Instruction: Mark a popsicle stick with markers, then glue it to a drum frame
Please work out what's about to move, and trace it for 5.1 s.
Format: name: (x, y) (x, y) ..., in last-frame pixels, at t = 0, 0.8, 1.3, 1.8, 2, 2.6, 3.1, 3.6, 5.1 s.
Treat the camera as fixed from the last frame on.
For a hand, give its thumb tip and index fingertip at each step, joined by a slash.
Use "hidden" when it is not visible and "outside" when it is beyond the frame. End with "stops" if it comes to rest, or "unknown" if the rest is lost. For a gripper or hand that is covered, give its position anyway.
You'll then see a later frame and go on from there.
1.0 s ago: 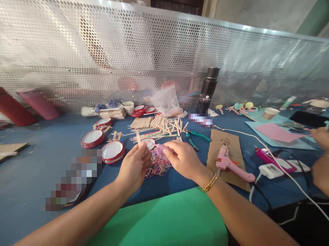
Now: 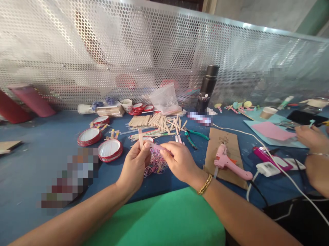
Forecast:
wooden popsicle stick: (141, 140) (144, 138) (149, 142) (151, 144) (151, 143) (150, 143) (148, 144) (155, 147) (154, 145)
pink marker: (156, 147) (179, 136) (175, 152) stops
peach marker: (190, 164) (190, 164) (190, 164) (190, 164) (190, 164) (188, 153) (177, 164) (174, 141) (182, 138)
left hand: (152, 141)/(152, 145) (153, 143)/(153, 147) (156, 146)/(156, 152) (156, 148)/(158, 155) (157, 148)/(158, 155) (157, 147)/(158, 155) (161, 149)/(161, 150) (163, 153)/(160, 162) (162, 150)/(163, 156)
right hand: (160, 149)/(158, 154) (182, 140)/(179, 135) (183, 140)/(184, 145) (186, 145)/(189, 147) (187, 147)/(188, 149) (184, 144)/(187, 149) (163, 154)/(165, 159) (168, 138)/(168, 147) (171, 141)/(176, 138)

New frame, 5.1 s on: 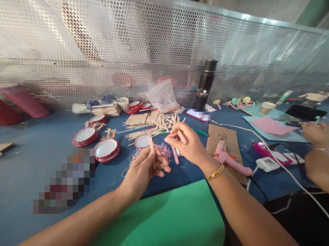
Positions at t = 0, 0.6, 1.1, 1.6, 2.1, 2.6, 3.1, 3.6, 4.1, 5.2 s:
wooden popsicle stick: (151, 143) (160, 157) (160, 156) stops
peach marker: (180, 135) (174, 142) (170, 135) (168, 139) (173, 144) (172, 143) stops
left hand: (159, 148)/(161, 155) (168, 157)/(171, 170) (167, 156)/(167, 166) (165, 154)/(165, 166) stops
right hand: (168, 139)/(173, 136) (160, 153)/(165, 142) (179, 125)/(165, 133) (173, 138)/(170, 137) (169, 144)/(171, 148) (168, 142)/(170, 148) stops

